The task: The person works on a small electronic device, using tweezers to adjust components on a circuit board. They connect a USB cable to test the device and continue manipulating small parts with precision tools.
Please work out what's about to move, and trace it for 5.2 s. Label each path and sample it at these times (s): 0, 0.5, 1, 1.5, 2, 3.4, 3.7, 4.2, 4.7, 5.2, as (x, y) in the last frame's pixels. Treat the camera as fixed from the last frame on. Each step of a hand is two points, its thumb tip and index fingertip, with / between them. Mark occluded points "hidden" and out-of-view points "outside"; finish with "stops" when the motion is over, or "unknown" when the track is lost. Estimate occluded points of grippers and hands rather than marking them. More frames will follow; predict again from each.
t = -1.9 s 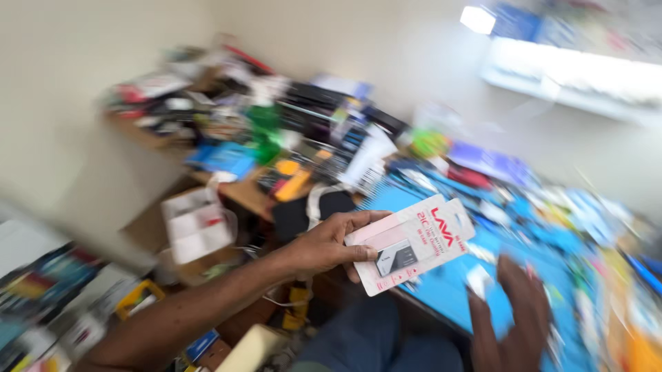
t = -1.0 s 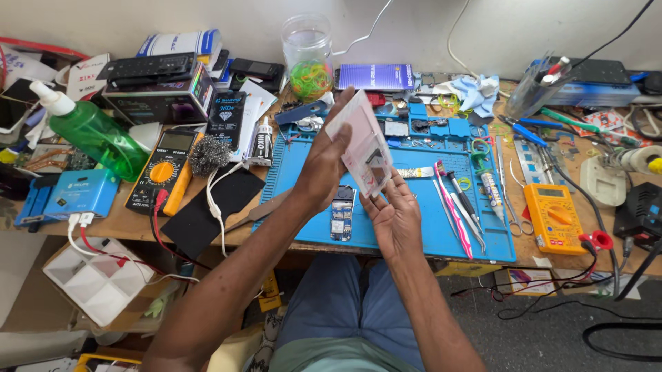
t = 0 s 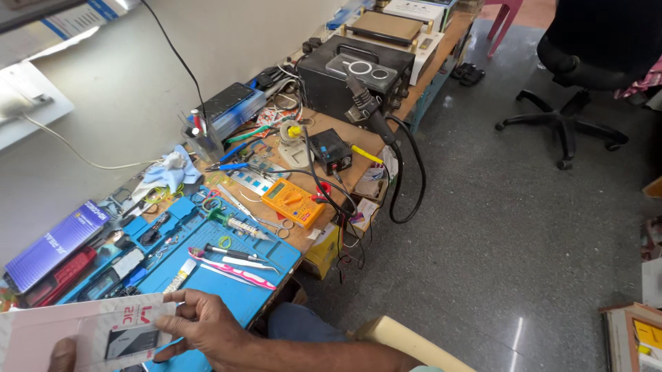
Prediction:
pink and white battery package: (88, 336) (96, 339) (125, 333) (125, 337) (118, 334) (102, 280) stops
black and white phone battery: (131, 342) (129, 349) (163, 331) (165, 328) (163, 314) (240, 294) (226, 321) (197, 357) (190, 365) (198, 360)
left hand: (78, 332)/(72, 314) (113, 305)/(118, 288) (95, 337)/(113, 308) (108, 340)/(128, 313) (104, 339)/(118, 318) (198, 365)/(138, 350) outside/(146, 348) outside/(155, 357) outside/(148, 361) outside
right hand: (154, 316)/(149, 302) (153, 313)/(137, 299) (193, 296)/(180, 287) (191, 309)/(178, 285) (174, 327)/(163, 295) (252, 288)/(241, 277) (232, 313)/(219, 286) (197, 346)/(185, 338) (199, 363)/(179, 352) (205, 359)/(187, 343)

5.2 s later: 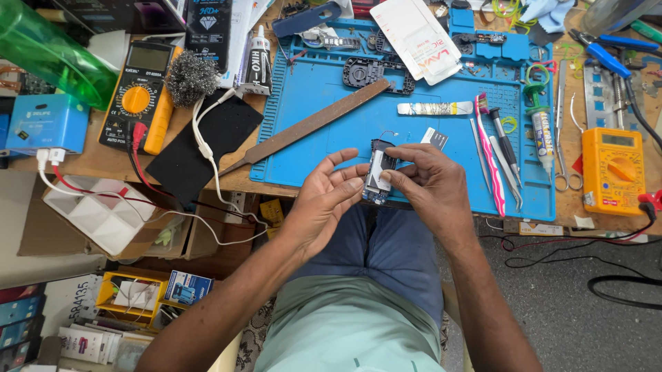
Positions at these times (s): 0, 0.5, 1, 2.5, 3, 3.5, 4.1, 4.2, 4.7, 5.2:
black and white phone battery: (381, 170) (380, 187) (380, 190) hidden hidden hidden hidden hidden hidden hidden
phone circuit board with screen: (378, 173) (376, 187) (377, 187) (385, 115) (391, 124) (389, 131) (384, 129) (380, 129) (385, 122) (393, 106)
left hand: (358, 178)/(355, 152) (360, 202)/(377, 193) (368, 203)/(381, 197) (390, 139)/(384, 122) (391, 149)/(372, 135) (392, 145)/(388, 112) (388, 141)/(388, 123) (384, 141)/(385, 125) (387, 129)/(391, 118) (390, 121)/(389, 103)
right hand: (385, 176)/(388, 151) (382, 189)/(381, 167) (382, 193)/(382, 169) (406, 124)/(410, 121) (410, 138)/(404, 139) (402, 146)/(396, 148) (396, 149)/(387, 152) (393, 152)/(385, 152) (390, 160)/(395, 144) (416, 136)/(419, 123)

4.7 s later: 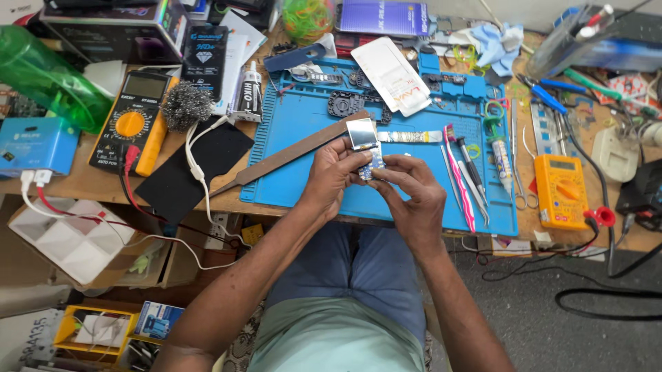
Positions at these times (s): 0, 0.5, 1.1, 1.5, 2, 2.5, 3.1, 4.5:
phone circuit board with screen: (366, 149) (373, 134) (371, 142) (374, 144) (370, 152) (353, 154) (357, 154) (365, 159)
metal tweezers: (473, 190) (473, 190) (473, 190) (473, 190) (473, 190) (473, 190) (470, 185) (437, 194)
left hand: (368, 154)/(371, 145) (370, 147)/(369, 131) (375, 148)/(367, 142) (374, 152)/(366, 142) (369, 163)/(359, 146) (358, 168)/(347, 149) (362, 169)/(357, 150) (367, 172)/(363, 154)
right hand: (372, 183)/(376, 168) (394, 161)/(396, 150) (395, 160)/(396, 150) (392, 167)/(395, 157) (379, 185)/(379, 172) (401, 189)/(406, 175) (481, 213)/(479, 194) (418, 178)/(429, 162)

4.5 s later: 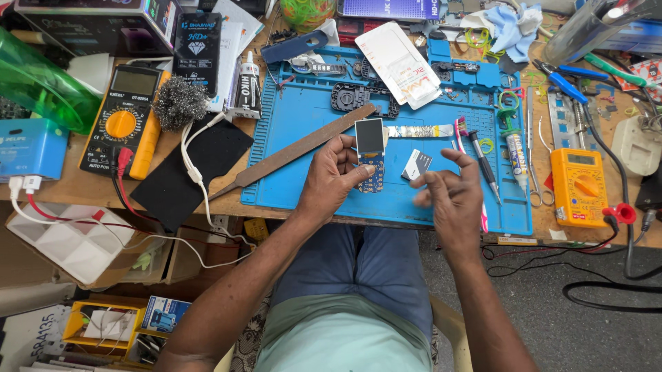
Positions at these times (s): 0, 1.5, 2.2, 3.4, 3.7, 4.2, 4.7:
metal tweezers: (447, 191) (391, 176) (389, 171) stops
right hand: (427, 173)/(438, 156) (394, 187)/(396, 171) (390, 182)/(394, 167) (388, 182)/(394, 167) (389, 181)/(392, 166) (402, 182)/(396, 168) (400, 186)/(390, 170)

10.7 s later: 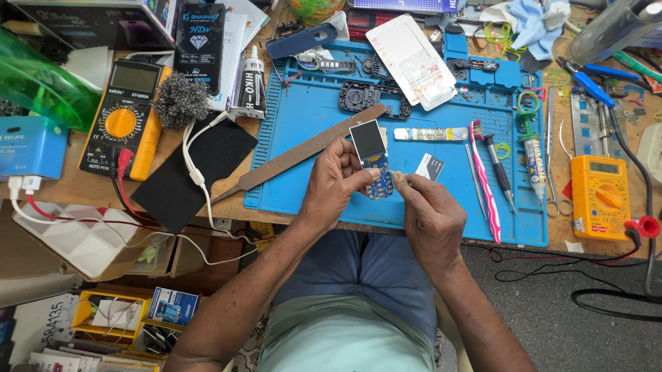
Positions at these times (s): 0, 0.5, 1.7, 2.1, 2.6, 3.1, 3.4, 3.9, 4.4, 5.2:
phone circuit board with screen: (371, 159) (371, 159) (372, 160) (372, 160) (386, 173) (386, 171) stops
metal tweezers: (391, 173) (391, 173) (392, 173) (392, 172) (427, 143) (432, 149) (432, 147) (438, 186) (432, 190) (411, 180)
left hand: (375, 170)/(367, 154) (375, 171)/(368, 151) (376, 171)/(367, 152) (375, 170)/(368, 152) (387, 185)/(382, 168) (384, 178)/(373, 143) (387, 177)/(387, 153) stops
right hand: (404, 189)/(395, 173) (403, 188)/(396, 175) (404, 191)/(395, 175) (403, 190)/(395, 174) (405, 142)/(406, 132) (406, 149)/(406, 141) (409, 143)/(404, 132) (423, 182)/(425, 157) (423, 193)/(429, 166) (421, 191)/(419, 176)

